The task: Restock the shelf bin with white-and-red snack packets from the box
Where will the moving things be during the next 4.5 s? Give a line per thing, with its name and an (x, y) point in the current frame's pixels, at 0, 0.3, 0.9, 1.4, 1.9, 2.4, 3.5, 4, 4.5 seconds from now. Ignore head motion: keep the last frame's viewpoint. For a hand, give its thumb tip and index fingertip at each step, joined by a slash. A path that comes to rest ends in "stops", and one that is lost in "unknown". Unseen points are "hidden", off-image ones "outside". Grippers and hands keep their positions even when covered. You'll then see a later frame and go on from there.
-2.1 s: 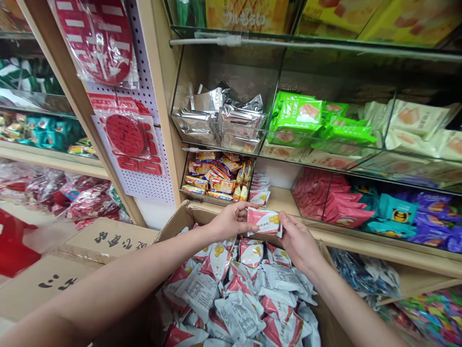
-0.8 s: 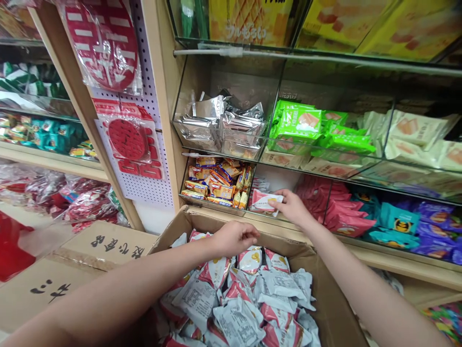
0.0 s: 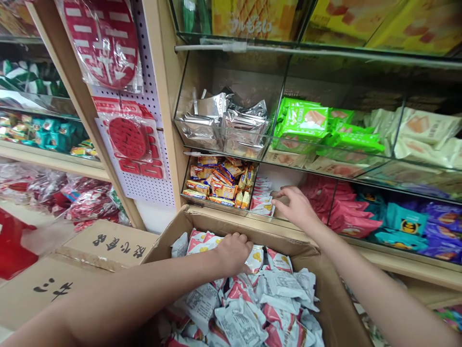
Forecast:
white-and-red snack packet: (254, 258) (256, 259) (265, 242) (270, 245) (273, 249) (260, 264) (263, 233) (294, 187) (278, 186)
left hand: (252, 270)/(253, 245) (253, 276)/(252, 250) (270, 256)/(268, 221) (268, 259)/(275, 230) (269, 263)/(272, 239) (264, 276)/(267, 252) (268, 240)/(260, 216) (252, 227)/(259, 207) unknown
right hand: (273, 201)/(275, 199) (282, 225)/(281, 225) (273, 256)/(275, 229) (288, 239)/(286, 247) (290, 234)/(286, 235) (271, 210)/(274, 205) (274, 215)/(275, 209) (295, 192)/(300, 186) (278, 186)/(284, 182)

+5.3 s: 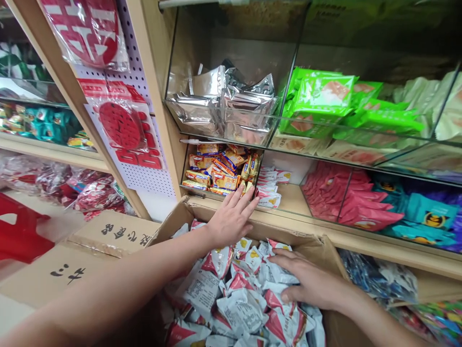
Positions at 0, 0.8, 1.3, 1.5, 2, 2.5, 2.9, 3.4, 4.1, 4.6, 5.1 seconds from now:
white-and-red snack packet: hidden (289, 243) (285, 244) (286, 246) (283, 246) (292, 178) (284, 178) (284, 179) (288, 177) stops
white-and-red snack packet: hidden (263, 248) (253, 282) (256, 280) (247, 264) (242, 233) (240, 233) (245, 231) (258, 230) (272, 237) (303, 191)
left hand: (251, 227)/(259, 199) (266, 255)/(272, 224) (282, 267)/(278, 269) (284, 263)/(279, 266) (272, 254)/(274, 255) (260, 218)/(255, 219) (260, 226)/(257, 224) (264, 221)/(252, 225) (258, 204)/(246, 219) (269, 253)/(266, 224) (255, 211)/(257, 199)
right hand: (288, 303)/(268, 264) (291, 229)/(285, 225) (297, 226)/(290, 226) (299, 233)/(298, 236) (295, 240)/(287, 233) (293, 173)/(295, 173) (279, 180)/(288, 173) (289, 177)/(296, 167) (267, 226)/(267, 228) (269, 232)/(270, 220) (306, 186)/(308, 179)

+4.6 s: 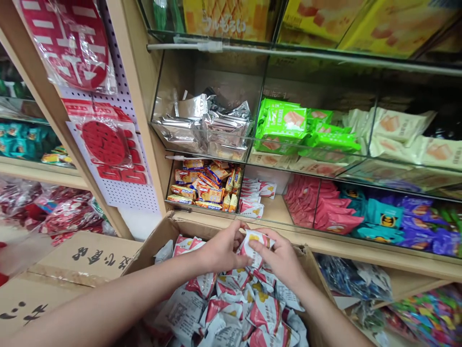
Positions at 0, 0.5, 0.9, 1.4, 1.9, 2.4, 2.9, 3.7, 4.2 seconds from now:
white-and-red snack packet: (255, 248) (282, 201) (269, 190) (269, 189) (268, 196) (268, 196) (268, 196) (268, 196) hidden
white-and-red snack packet: hidden hidden hidden (264, 258) (254, 268) (261, 264) (257, 237) (259, 252) (281, 192)
left hand: (253, 264)/(250, 235) (239, 223)/(241, 211) (234, 225)/(235, 224) (235, 226)/(236, 225) (235, 227)/(238, 226) (238, 230)/(241, 229) (256, 236)/(258, 232) (255, 263)/(262, 225) (243, 231)/(243, 221)
right hand: (253, 243)/(254, 231) (285, 197)/(287, 190) (271, 193)/(274, 186) (269, 196)/(277, 184) (254, 265)/(255, 259) (264, 258)/(256, 250) unknown

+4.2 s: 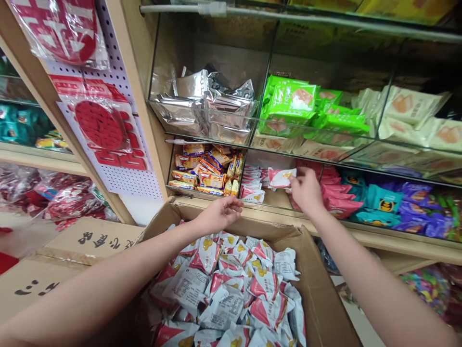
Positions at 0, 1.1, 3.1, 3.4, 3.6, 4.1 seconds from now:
white-and-red snack packet: (282, 178) (269, 178) (274, 173) stops
white-and-red snack packet: hidden hidden hidden (242, 250) (250, 245) (257, 234)
left hand: (243, 215)/(243, 206) (241, 217)/(242, 217) unknown
right hand: (289, 179)/(294, 170) (270, 182)/(276, 172) unknown

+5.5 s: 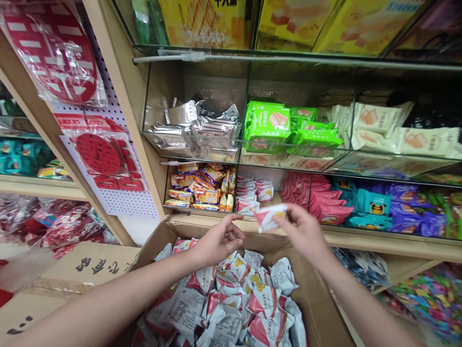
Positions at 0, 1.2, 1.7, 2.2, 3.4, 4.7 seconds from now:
white-and-red snack packet: (271, 218) (264, 189) (265, 196) (265, 196) hidden hidden
white-and-red snack packet: hidden hidden (234, 268) (250, 252) (270, 200) (265, 201)
left hand: (244, 243)/(244, 222) (238, 275)/(239, 275) (243, 287)/(242, 266) (248, 249)/(246, 240) (246, 254)/(246, 254) (244, 298)/(250, 290)
right hand: (275, 214)/(273, 207) (263, 189)/(270, 180) (244, 269)/(238, 258) (259, 244)/(252, 242) (278, 200)/(271, 192) (269, 195)/(273, 180)

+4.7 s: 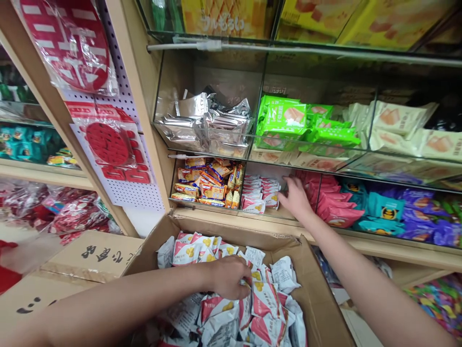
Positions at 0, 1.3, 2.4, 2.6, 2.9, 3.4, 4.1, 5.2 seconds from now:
white-and-red snack packet: (248, 287) (265, 269) (272, 203) (270, 199) (271, 198) (273, 204) (273, 204) hidden
white-and-red snack packet: hidden hidden hidden hidden (243, 265) (259, 271) (260, 249) (275, 205)
left hand: (247, 295)/(253, 287) (269, 280)/(265, 267) (244, 260)/(250, 256) (241, 274)/(250, 275) (243, 285)/(248, 283) (258, 279)/(261, 259) (265, 257)/(258, 240) (244, 293)/(252, 275)
right hand: (276, 194)/(281, 179) (271, 248)/(271, 245) (271, 211)/(273, 196) (269, 210)/(272, 193) (267, 211)/(273, 186) (276, 211)/(274, 207) (273, 237)/(269, 238) (273, 210)/(276, 198)

